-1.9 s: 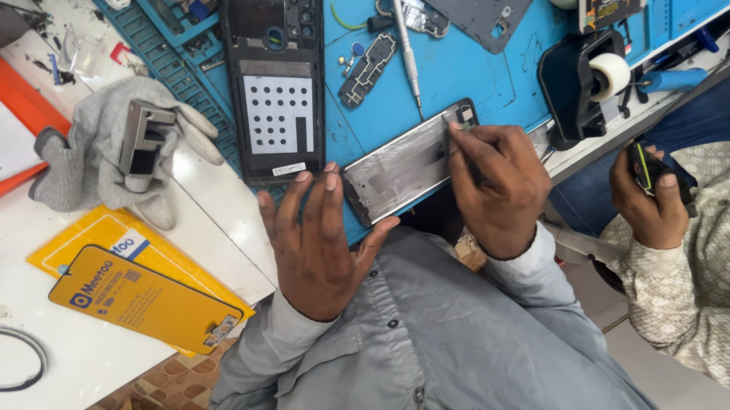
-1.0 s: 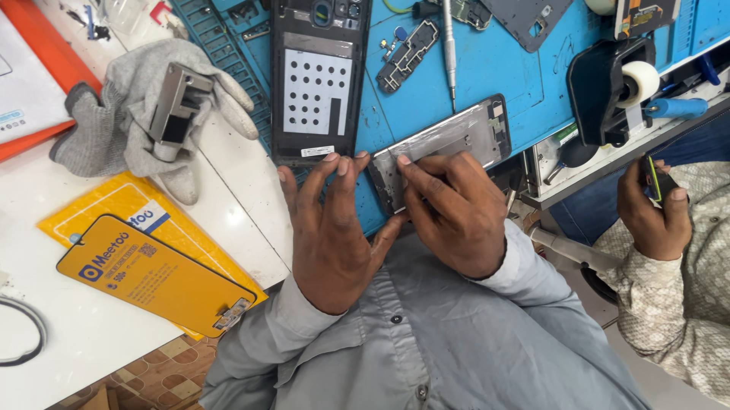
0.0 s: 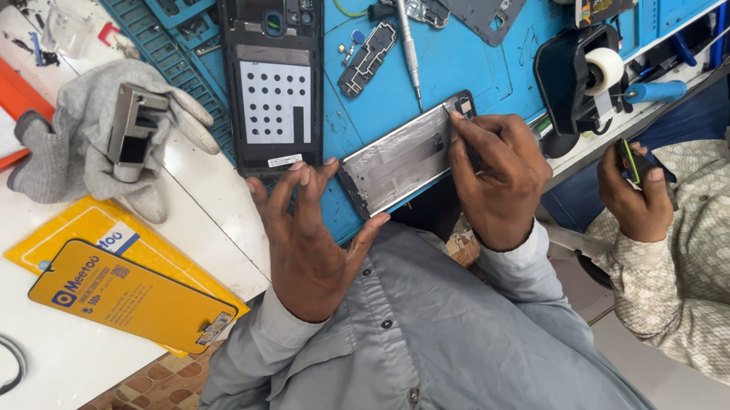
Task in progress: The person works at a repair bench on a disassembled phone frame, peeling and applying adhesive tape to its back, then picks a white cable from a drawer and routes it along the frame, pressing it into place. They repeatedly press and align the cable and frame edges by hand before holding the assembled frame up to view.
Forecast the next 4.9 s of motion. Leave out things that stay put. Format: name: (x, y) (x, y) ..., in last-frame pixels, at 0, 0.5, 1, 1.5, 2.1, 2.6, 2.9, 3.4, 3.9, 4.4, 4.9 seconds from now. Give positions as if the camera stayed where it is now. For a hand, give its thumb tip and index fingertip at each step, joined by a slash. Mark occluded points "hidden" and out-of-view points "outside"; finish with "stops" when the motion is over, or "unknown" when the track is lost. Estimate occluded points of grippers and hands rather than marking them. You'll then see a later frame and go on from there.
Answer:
silver and black phone frame: (407, 155) (409, 155) (408, 154) (409, 155) (413, 157) (450, 181) (482, 158) (395, 179) (403, 183) stops
small thin metal blade: hidden hidden hidden hidden hidden hidden hidden (474, 107) (401, 166) hidden hidden
left hand: (382, 218)/(314, 175) (377, 218)/(311, 172) (373, 220)/(313, 172) (384, 221)/(312, 175) (379, 222)/(315, 173) (428, 234)/(377, 198) (504, 243)/(437, 104) (309, 125)/(410, 86) (321, 126)/(422, 106) (324, 124)/(426, 110) (328, 126)/(425, 106)
right hand: (455, 138)/(457, 116) (390, 181)/(382, 152) (379, 188)/(365, 160) (454, 141)/(456, 116) (401, 180)/(389, 156) (476, 115)/(475, 109) (485, 93)/(478, 85) (491, 111)/(483, 100) (416, 171)/(422, 157) (401, 154)/(408, 142) (395, 154)/(403, 141)

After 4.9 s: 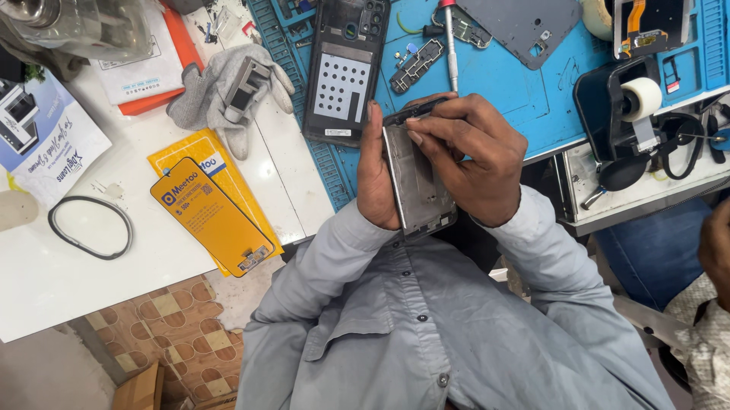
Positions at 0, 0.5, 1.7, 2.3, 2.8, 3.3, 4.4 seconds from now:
silver and black phone frame: (421, 170) (422, 169) (420, 166) (417, 169) (416, 167) (415, 167) (399, 159)
small thin metal blade: hidden hidden (400, 142) (400, 173) (404, 202) (409, 205) hidden
left hand: (365, 106)/(450, 103) (367, 106)/(452, 105) (364, 102)/(447, 104) (359, 107)/(444, 104) (355, 108)/(443, 104) (355, 109)/(444, 104) (317, 131)/(397, 97)
right hand: (413, 134)/(417, 119) (414, 136)/(419, 121) (417, 150)/(411, 137) (429, 182)/(413, 166) (437, 208)/(417, 196) (433, 213)/(421, 201) (411, 215)/(412, 203)

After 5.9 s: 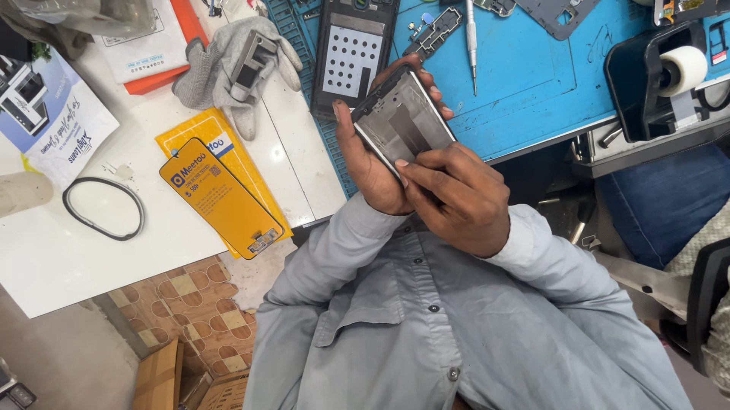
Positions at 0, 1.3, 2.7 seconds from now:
left hand: (329, 108)/(409, 68) (331, 110)/(411, 72) (343, 94)/(426, 76)
right hand: (404, 176)/(404, 163) (397, 165)/(397, 149) (420, 157)/(400, 138)

